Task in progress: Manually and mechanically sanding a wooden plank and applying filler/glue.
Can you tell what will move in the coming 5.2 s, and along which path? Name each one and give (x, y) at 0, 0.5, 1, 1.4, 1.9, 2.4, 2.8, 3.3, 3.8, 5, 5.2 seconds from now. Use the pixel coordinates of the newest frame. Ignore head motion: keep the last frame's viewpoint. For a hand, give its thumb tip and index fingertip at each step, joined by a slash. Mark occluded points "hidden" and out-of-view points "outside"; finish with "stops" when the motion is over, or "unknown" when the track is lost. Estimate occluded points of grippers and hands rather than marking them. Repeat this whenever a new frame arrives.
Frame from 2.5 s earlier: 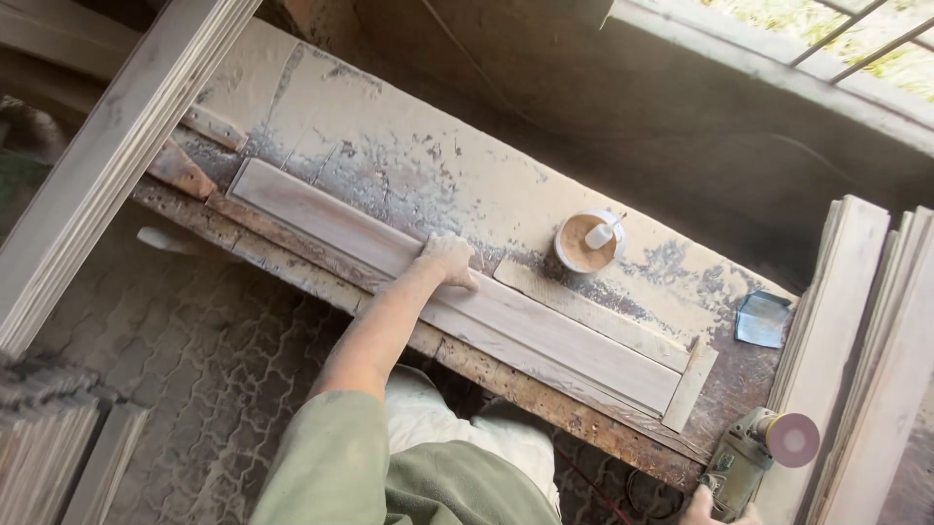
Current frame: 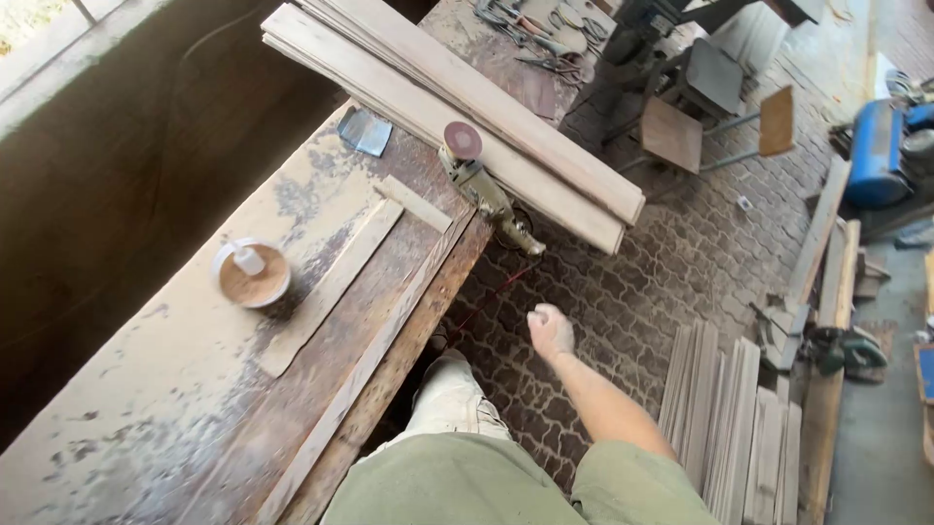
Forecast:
long pale wooden plank: (474, 90) (486, 52) (514, 38) (364, 174) (294, 455) (235, 471) (230, 491) (265, 458) stops
angle grinder with sanding disc: (489, 194) (489, 194) (489, 194) (489, 194) (489, 194) (489, 194) (489, 194) (468, 194) (477, 196) (364, 351) (291, 470)
right hand: (532, 315)/(537, 309) (530, 174)/(540, 137) (559, 143)/(565, 95) (518, 226)/(500, 176) (402, 364)/(348, 358) (357, 354)/(319, 334) (347, 350)/(329, 329) (459, 227)/(477, 197) (465, 218)/(483, 188) (362, 402)/(328, 386) outside/(271, 506)

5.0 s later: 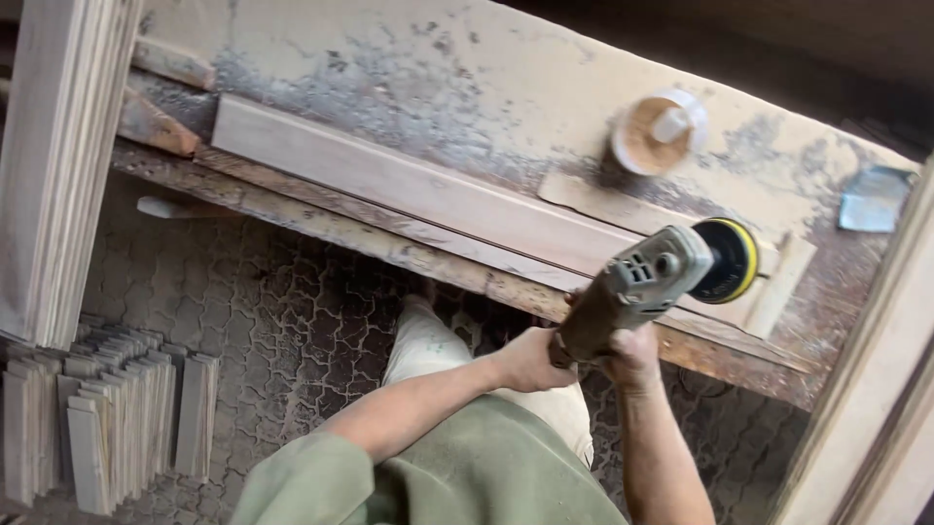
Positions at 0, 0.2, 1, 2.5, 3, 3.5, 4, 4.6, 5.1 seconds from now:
angle grinder with sanding disc: (628, 296) (479, 248) (236, 204) (592, 297) (219, 181) (373, 221) (679, 323) (417, 240) (240, 197)
left hand: (575, 381)/(568, 361) (428, 330)/(419, 313) (264, 304)/(265, 294) (584, 311)/(570, 302) (198, 175)/(240, 190) (356, 242)/(368, 248) (693, 335)/(677, 332) (397, 267)/(401, 266) (218, 221)/(251, 221)
right hand: (595, 327)/(600, 280) (428, 268)/(453, 244) (186, 225)/(220, 208) (607, 308)/(583, 296) (204, 190)/(235, 189) (354, 226)/(374, 228) (661, 339)/(668, 316) (413, 246)/(417, 240) (205, 203)/(239, 201)

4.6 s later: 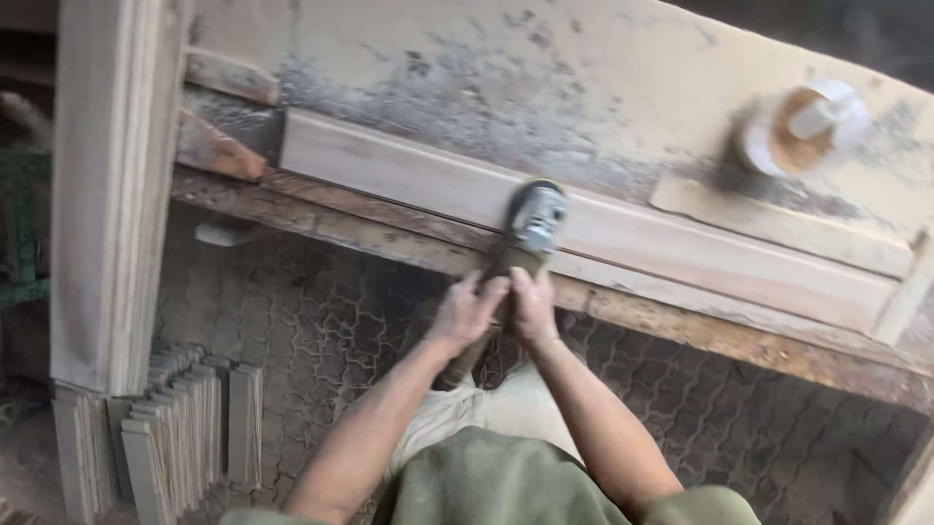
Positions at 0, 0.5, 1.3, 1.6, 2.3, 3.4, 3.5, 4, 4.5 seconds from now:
angle grinder with sanding disc: (518, 262) (328, 220) (855, 364) (637, 308) (410, 257) (568, 305) (462, 281) (375, 262) (799, 372)
left hand: (508, 298)/(503, 292) (306, 257)/(333, 250) (843, 375)/(790, 352) (630, 328)/(604, 321) (380, 277)/(387, 280) (551, 335)/(539, 322) (461, 310)/(451, 313) (362, 292)/(371, 289) (760, 386)/(733, 379)
right hand: (515, 269)/(515, 261) (299, 241)/(324, 232) (880, 367)/(844, 367) (627, 321)/(607, 324) (373, 261)/(390, 251) (555, 309)/(546, 317) (458, 293)/(455, 282) (352, 275)/(372, 263) (737, 366)/(717, 350)

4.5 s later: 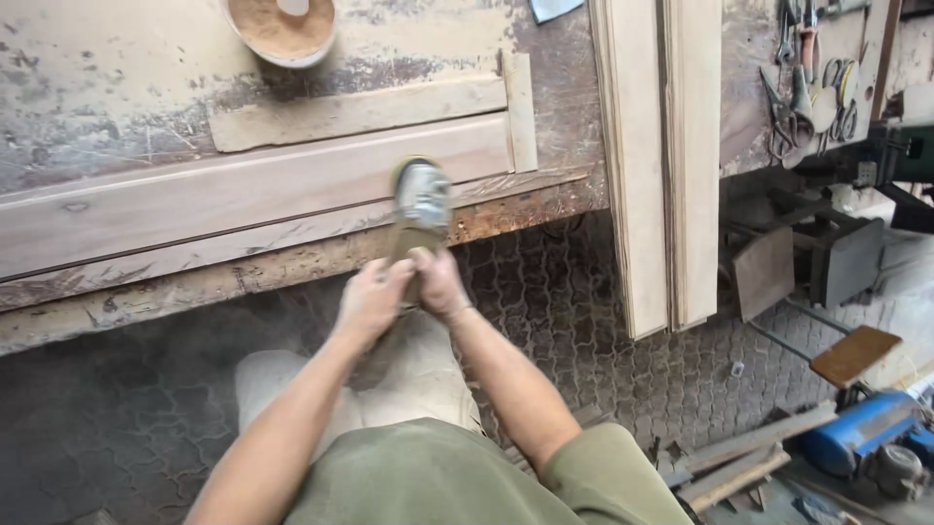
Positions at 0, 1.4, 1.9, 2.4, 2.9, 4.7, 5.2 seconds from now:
long pale wooden plank: (204, 200) (204, 200) (204, 200) (221, 186) (132, 330) hidden hidden
long pale wooden plank: (696, 109) (696, 109) (696, 109) (696, 109) (696, 109) (696, 109) (776, 19)
angle grinder with sanding disc: (413, 241) (587, 125) (594, 141) stops
left hand: (417, 267)/(406, 272) (369, 283)/(359, 298) (365, 222)/(353, 223) (237, 188)/(198, 161) (102, 301)/(91, 319) unknown
right hand: (417, 255)/(406, 248) (571, 159)/(622, 142) (575, 150)/(621, 115) unknown

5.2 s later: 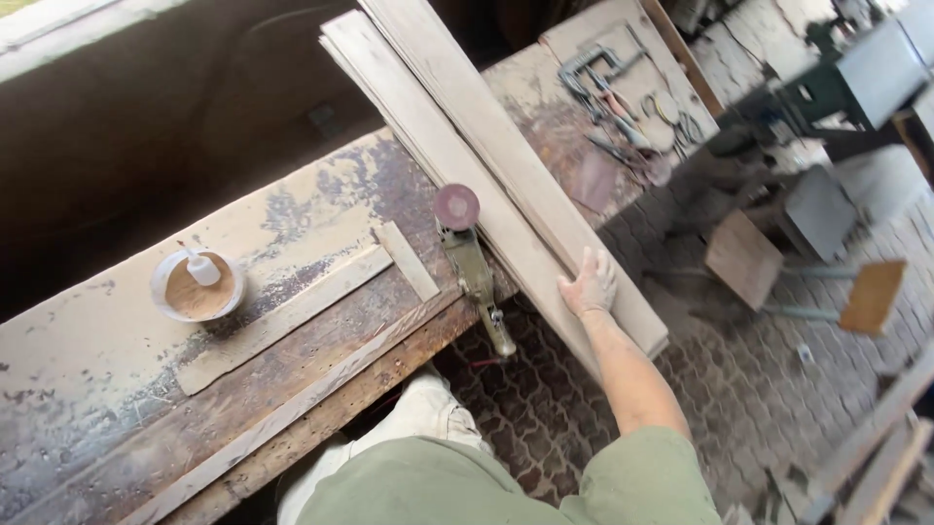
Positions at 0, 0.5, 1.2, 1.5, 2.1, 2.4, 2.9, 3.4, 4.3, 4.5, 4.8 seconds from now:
long pale wooden plank: (511, 157) (531, 173) (222, 447) (133, 491) (194, 445) (194, 440) (244, 389) stops
small white glue bottle: (203, 270) (203, 270) (203, 270) (203, 270) (203, 270) (203, 270) (203, 270) (207, 275) (235, 489) (215, 486) (204, 450)
right hand: (559, 279)/(586, 251) (582, 276)/(605, 235) (336, 423)/(297, 394) (275, 424)/(248, 394) (295, 392)/(261, 368) (324, 392)/(313, 356) (453, 292)/(481, 254) (461, 277)/(483, 235) (215, 300)/(219, 298) (187, 320)/(193, 316) (296, 296)/(304, 299)

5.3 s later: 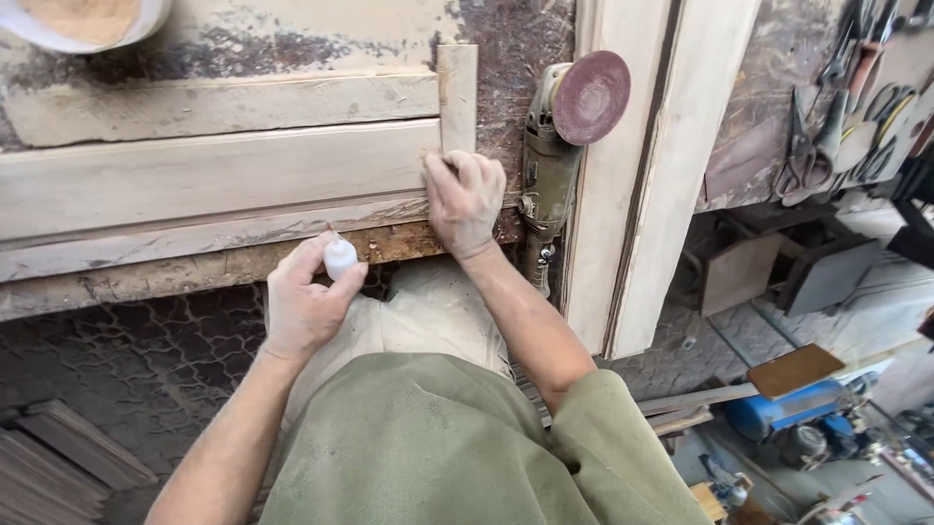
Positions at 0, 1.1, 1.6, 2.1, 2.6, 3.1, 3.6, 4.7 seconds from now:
small white glue bottle: (340, 258) (401, 218) (429, 198) (437, 202) (435, 199) (424, 201) (415, 209) (254, 255)
left hand: (361, 265)/(339, 241) (417, 223)/(394, 227) (440, 205)/(429, 216) (448, 202)/(437, 220) (445, 200)/(436, 215) (436, 203)/(425, 220) (431, 215)/(419, 226) (252, 275)/(257, 280)
right hand: (423, 164)/(428, 156) (416, 215)/(456, 153) (432, 205)/(479, 155) (432, 206)/(479, 156) (432, 205)/(476, 155) (431, 211)/(475, 157) (430, 212)/(475, 157) (264, 265)/(268, 218)

